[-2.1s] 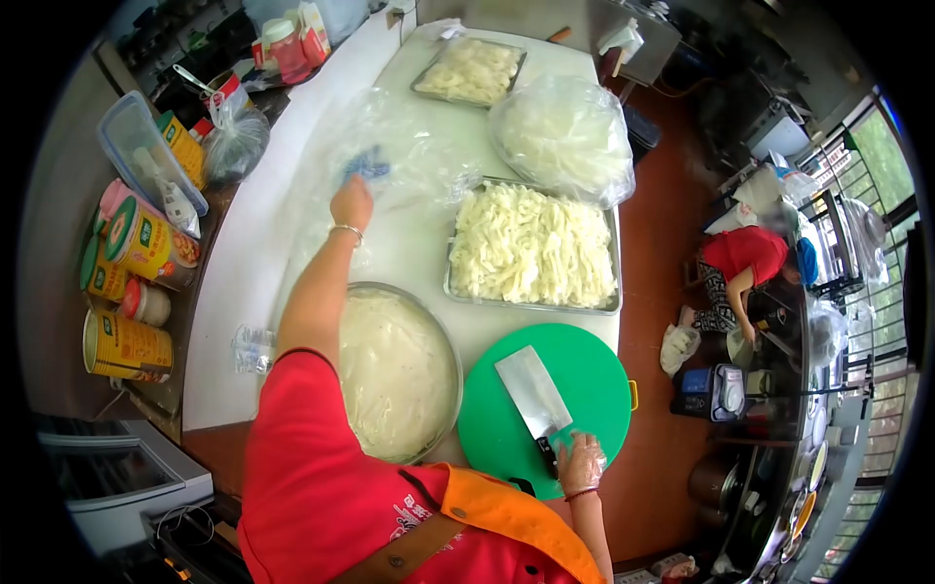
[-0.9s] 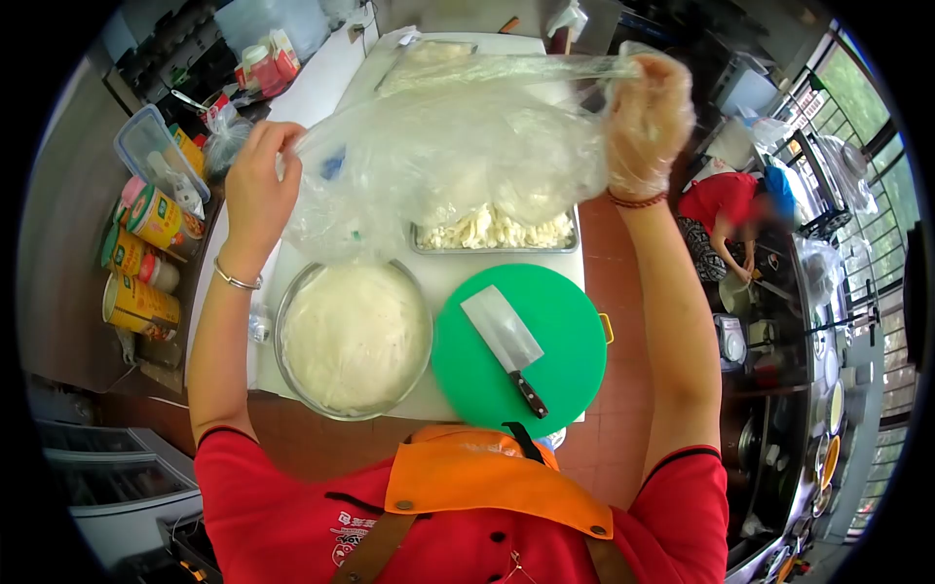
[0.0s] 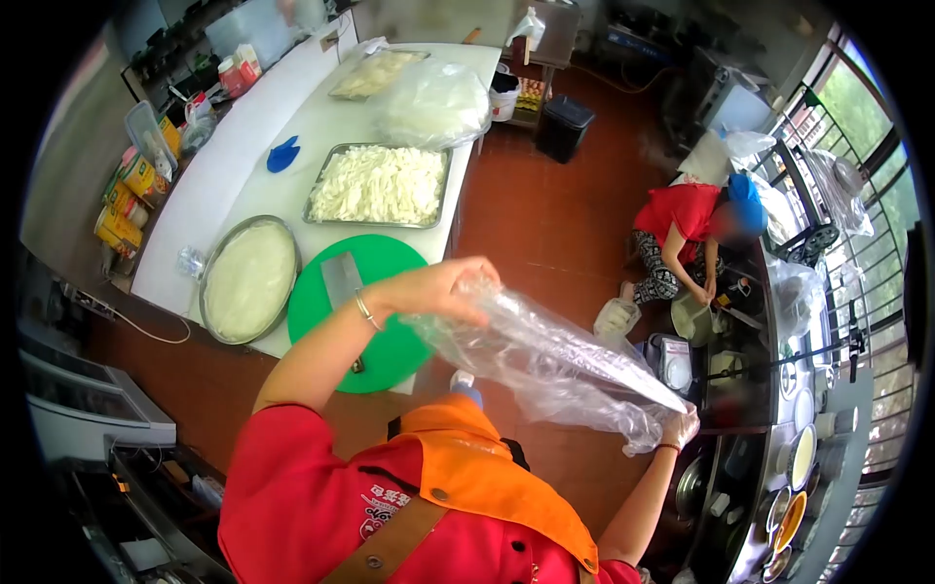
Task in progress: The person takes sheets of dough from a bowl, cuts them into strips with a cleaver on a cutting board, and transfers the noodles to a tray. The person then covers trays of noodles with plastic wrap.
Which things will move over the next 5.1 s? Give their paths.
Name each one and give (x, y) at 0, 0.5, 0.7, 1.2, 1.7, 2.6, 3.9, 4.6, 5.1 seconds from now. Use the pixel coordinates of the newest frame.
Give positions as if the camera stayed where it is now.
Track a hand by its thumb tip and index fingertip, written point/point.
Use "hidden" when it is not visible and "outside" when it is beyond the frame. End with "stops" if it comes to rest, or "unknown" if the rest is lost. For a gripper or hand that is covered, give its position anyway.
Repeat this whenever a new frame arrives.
large clear plastic bag: (548, 362) (514, 247) (481, 192) (428, 158) (475, 140) (444, 110) stops
thin yellowish clear plastic wrap: (377, 72) (377, 72) (377, 72) (377, 72) (377, 72) (388, 75) (391, 85) (390, 81) (381, 95)
left hand: (479, 311)/(492, 291) (348, 185)/(357, 173) (302, 169)/(306, 155) (287, 195)/(290, 179) (415, 122)/(409, 121) (395, 61)/(385, 55) (388, 85)/(388, 85) (380, 87)/(374, 90) (357, 120)/(363, 126)
right hand: (677, 405)/(678, 400) (642, 260)/(638, 247) (616, 182)/(601, 181) (505, 132)/(502, 131) (485, 121)/(481, 127) (427, 50)/(424, 54) (436, 65)/(437, 66) (433, 56)/(428, 59) (425, 65)/(425, 69)

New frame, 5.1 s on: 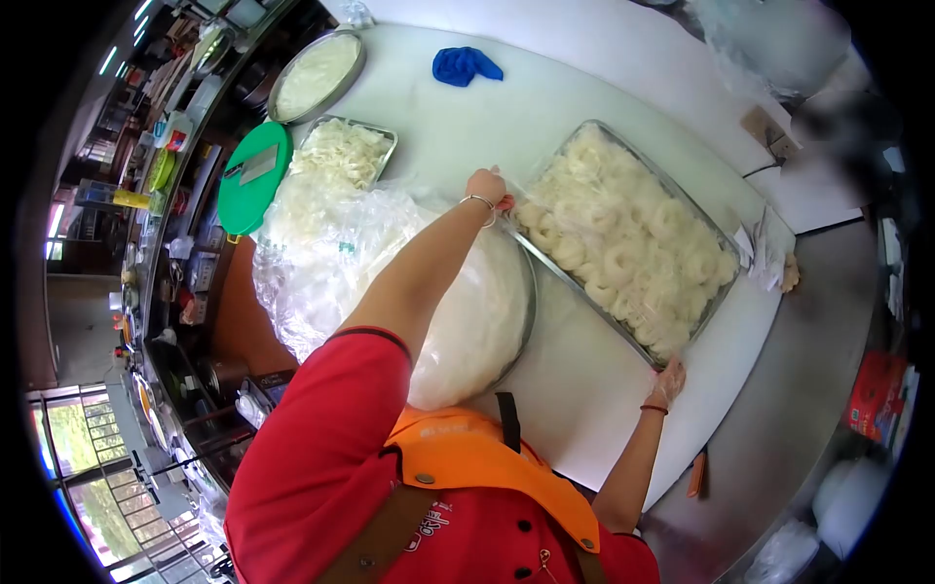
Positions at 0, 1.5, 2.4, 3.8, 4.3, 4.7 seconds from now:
metal tray of coiled noodles: (625, 242) (643, 244) (645, 265) (633, 353) (634, 385) (637, 357)
thin yellowish clear plastic wrap: (621, 242) (651, 220) (661, 227) (652, 241) (637, 116) (560, 124)
left hand: (500, 174)/(497, 186) (533, 207)/(534, 186) (557, 200)/(556, 189) (618, 190)/(616, 188) (584, 33)/(586, 46) (459, 41)/(459, 51)
right hand: (668, 355)/(669, 353) (763, 258)/(746, 254) (619, 319)/(618, 320) (645, 426)/(647, 415) (644, 453)/(649, 437) (630, 421)/(634, 409)

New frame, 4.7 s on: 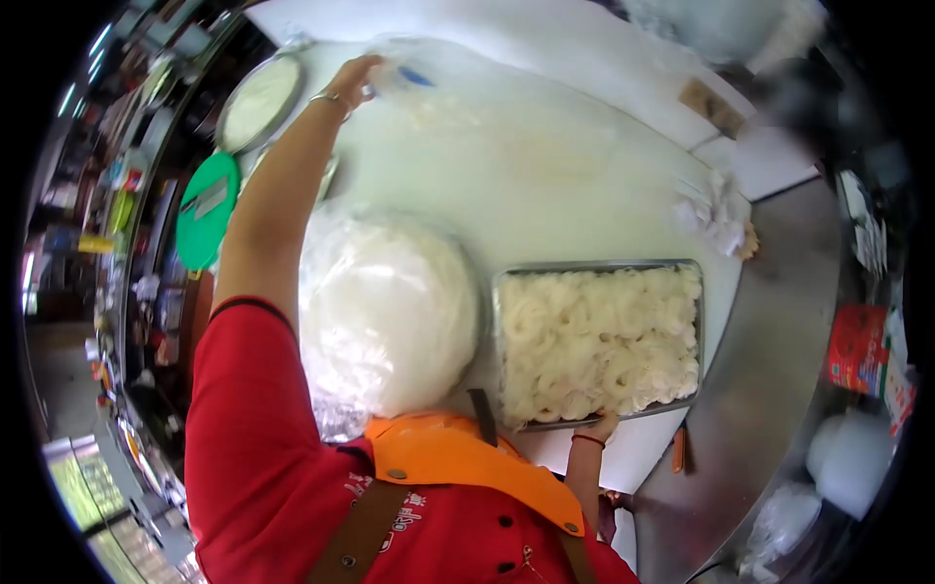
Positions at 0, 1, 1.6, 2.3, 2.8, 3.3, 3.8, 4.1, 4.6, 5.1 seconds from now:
large clear plastic bag: (365, 314) (274, 318) (322, 337) (328, 336) (436, 112) (646, 379) (632, 397) (629, 380) (604, 366) (677, 157)
metal tray of coiled noodles: (599, 343) (579, 338) stops
thin yellowish clear plastic wrap: (489, 124) (445, 175) stops
left hand: (382, 56)/(384, 65) (261, 361)/(258, 324) (196, 276)/(176, 253) (170, 276)/(152, 257) (575, 370)/(575, 320) (473, 479)/(486, 460) (528, 331)/(527, 325) (461, 360)/(476, 343) (287, 354)/(294, 296) (110, 164)/(100, 137)
right hand: (601, 407)/(603, 394) (316, 342)/(322, 310) (572, 342)/(568, 337) (556, 477)/(580, 527) (77, 278)/(73, 233) (498, 372)/(495, 365) (582, 447)/(614, 425) (730, 432)/(747, 425) (785, 398)/(791, 389) unknown

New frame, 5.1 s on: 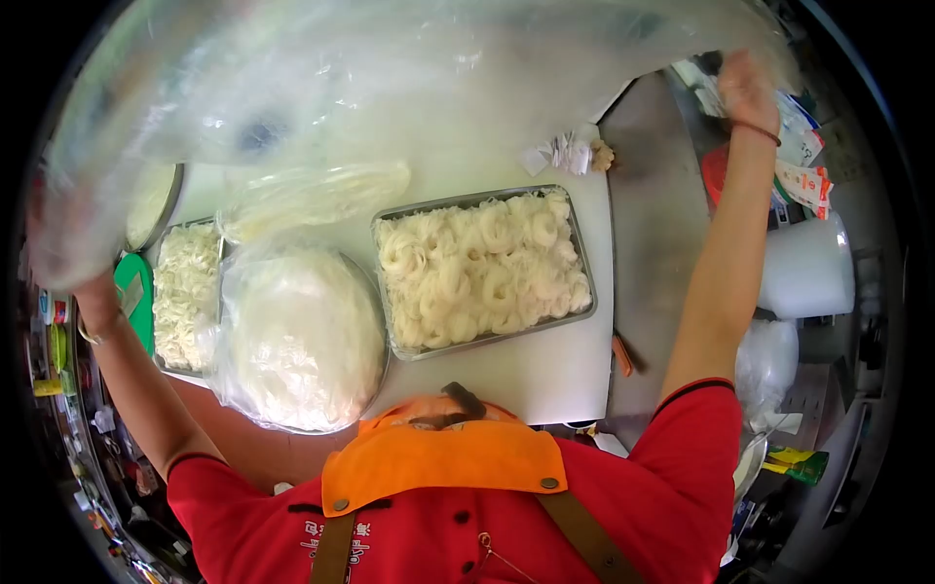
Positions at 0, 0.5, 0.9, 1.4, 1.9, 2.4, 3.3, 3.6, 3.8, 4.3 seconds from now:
large clear plastic bag: (394, 80) (468, 139) (455, 161) (465, 198) (509, 233) (514, 246) (526, 253) (522, 245) (518, 246) (505, 268)
metal tray of coiled noodles: (484, 272) (484, 272) (484, 272) (484, 287) (496, 324) (501, 325) (508, 253) (508, 253) (511, 251) (517, 227)
left hand: (79, 203)/(71, 186) (358, 219)/(356, 223) (364, 233)/(367, 243) (358, 257)/(370, 263) (383, 274)/(400, 282) (393, 284)/(408, 295) (419, 361)/(422, 330) (507, 335)/(509, 334) (506, 313)/(506, 312) (511, 300)/(518, 298)
right hand: (746, 63)/(741, 53) (595, 157)/(582, 152) (563, 182)/(562, 181) (590, 247)/(589, 243) (603, 330)/(608, 327) (513, 391)/(509, 387) (527, 329)/(520, 327) (600, 325)/(626, 320) (607, 301)/(635, 290) (561, 401)/(573, 396)

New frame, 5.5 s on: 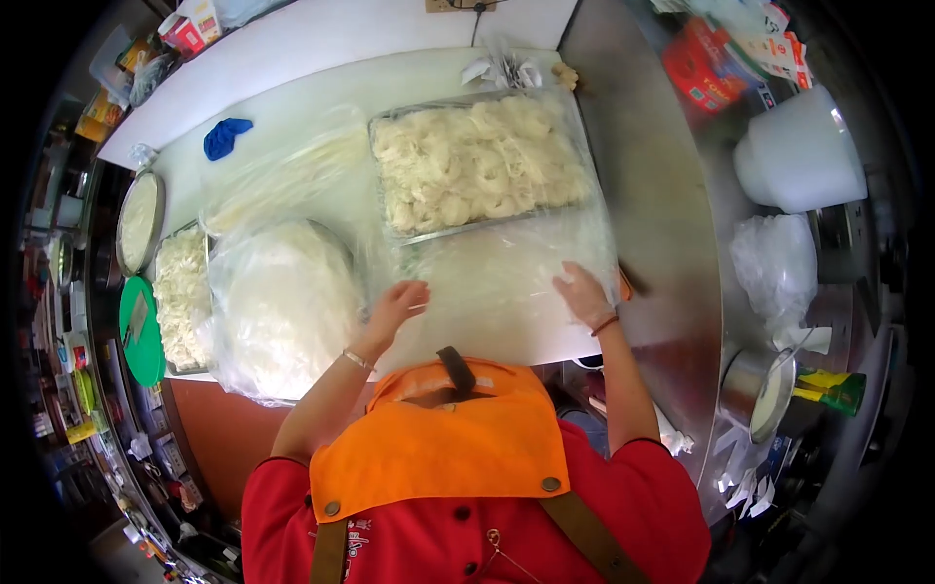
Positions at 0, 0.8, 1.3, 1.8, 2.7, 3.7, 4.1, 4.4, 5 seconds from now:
large clear plastic bag: (489, 212) (487, 158) (465, 168) (462, 155) stops
metal tray of coiled noodles: (479, 165) (487, 150) (460, 164) (458, 165) (466, 156) stops
thin yellowish clear plastic wrap: (285, 175) (285, 175) (285, 175) (285, 175) (285, 175) (285, 175) (279, 170) (308, 160) (313, 177)
round plastic-covered pan of dough: (286, 310) (286, 310) (286, 310) (286, 310) (281, 316) (361, 263) (322, 287) (324, 277) (324, 277)
metal tray of flat noodle strips: (184, 299) (184, 299) (184, 299) (184, 299) (184, 299) (184, 299) (184, 299) (189, 308) (207, 286)
left hand: (422, 295)/(426, 284) (420, 214)/(425, 214) (406, 253)/(418, 252) (405, 272)/(418, 275) (210, 341)/(188, 338) (283, 371)/(279, 361) (258, 378)/(265, 376) (163, 385)/(155, 378) (176, 365)/(179, 365)
right hand: (555, 281)/(564, 263) (602, 133)/(570, 139) (559, 136)/(570, 145) (450, 219)/(444, 230) (407, 289)/(404, 294) (395, 220)/(406, 215) (213, 231)/(210, 208) (226, 216)/(232, 211) (230, 245)/(239, 240)

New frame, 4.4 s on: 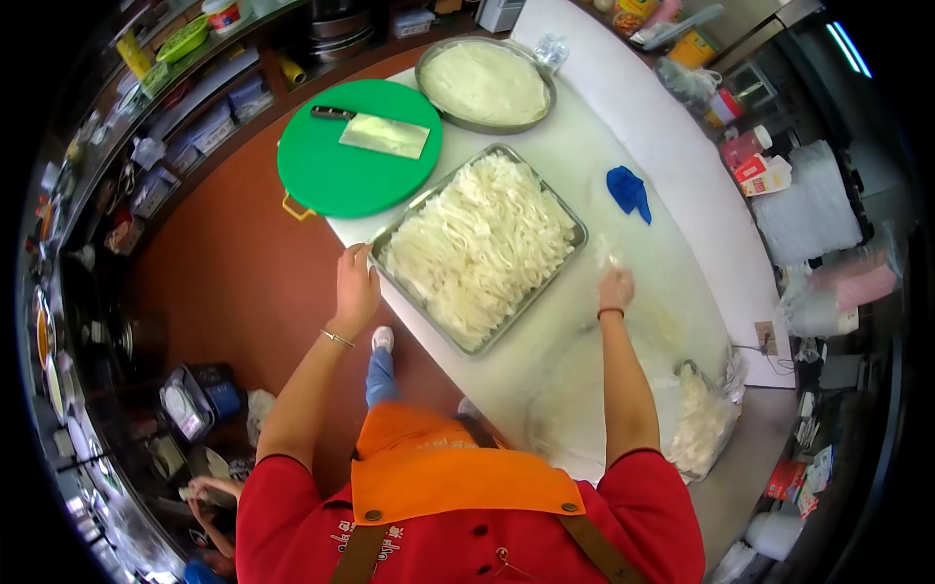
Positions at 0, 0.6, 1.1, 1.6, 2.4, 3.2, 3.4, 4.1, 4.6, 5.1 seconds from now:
thin yellowish clear plastic wrap: (636, 292) (620, 300) (606, 237) (594, 221) (578, 171) (572, 228) (553, 236) (501, 281) (484, 295) (486, 272)
metal tray of flat noodle strips: (478, 248) (498, 251) (516, 254) (523, 255) (523, 255) (523, 255) (523, 255) (499, 269) stops
left hand: (369, 266)/(371, 246) (405, 270)/(399, 268) (530, 330)/(532, 344) (554, 184)/(564, 176) (489, 75)/(497, 75) (529, 143)/(538, 141) (511, 151)/(512, 150) (467, 172)/(479, 168) (464, 178)/(487, 171) (443, 159)/(455, 147)
right hand: (604, 269)/(607, 270) (565, 273)/(567, 275) (584, 199)/(586, 200) (624, 208)/(626, 195) (676, 211)/(679, 211) (637, 281)/(636, 278) (609, 301)/(605, 312) (565, 353)/(564, 353) (531, 392)/(532, 396) (459, 360)/(450, 352)

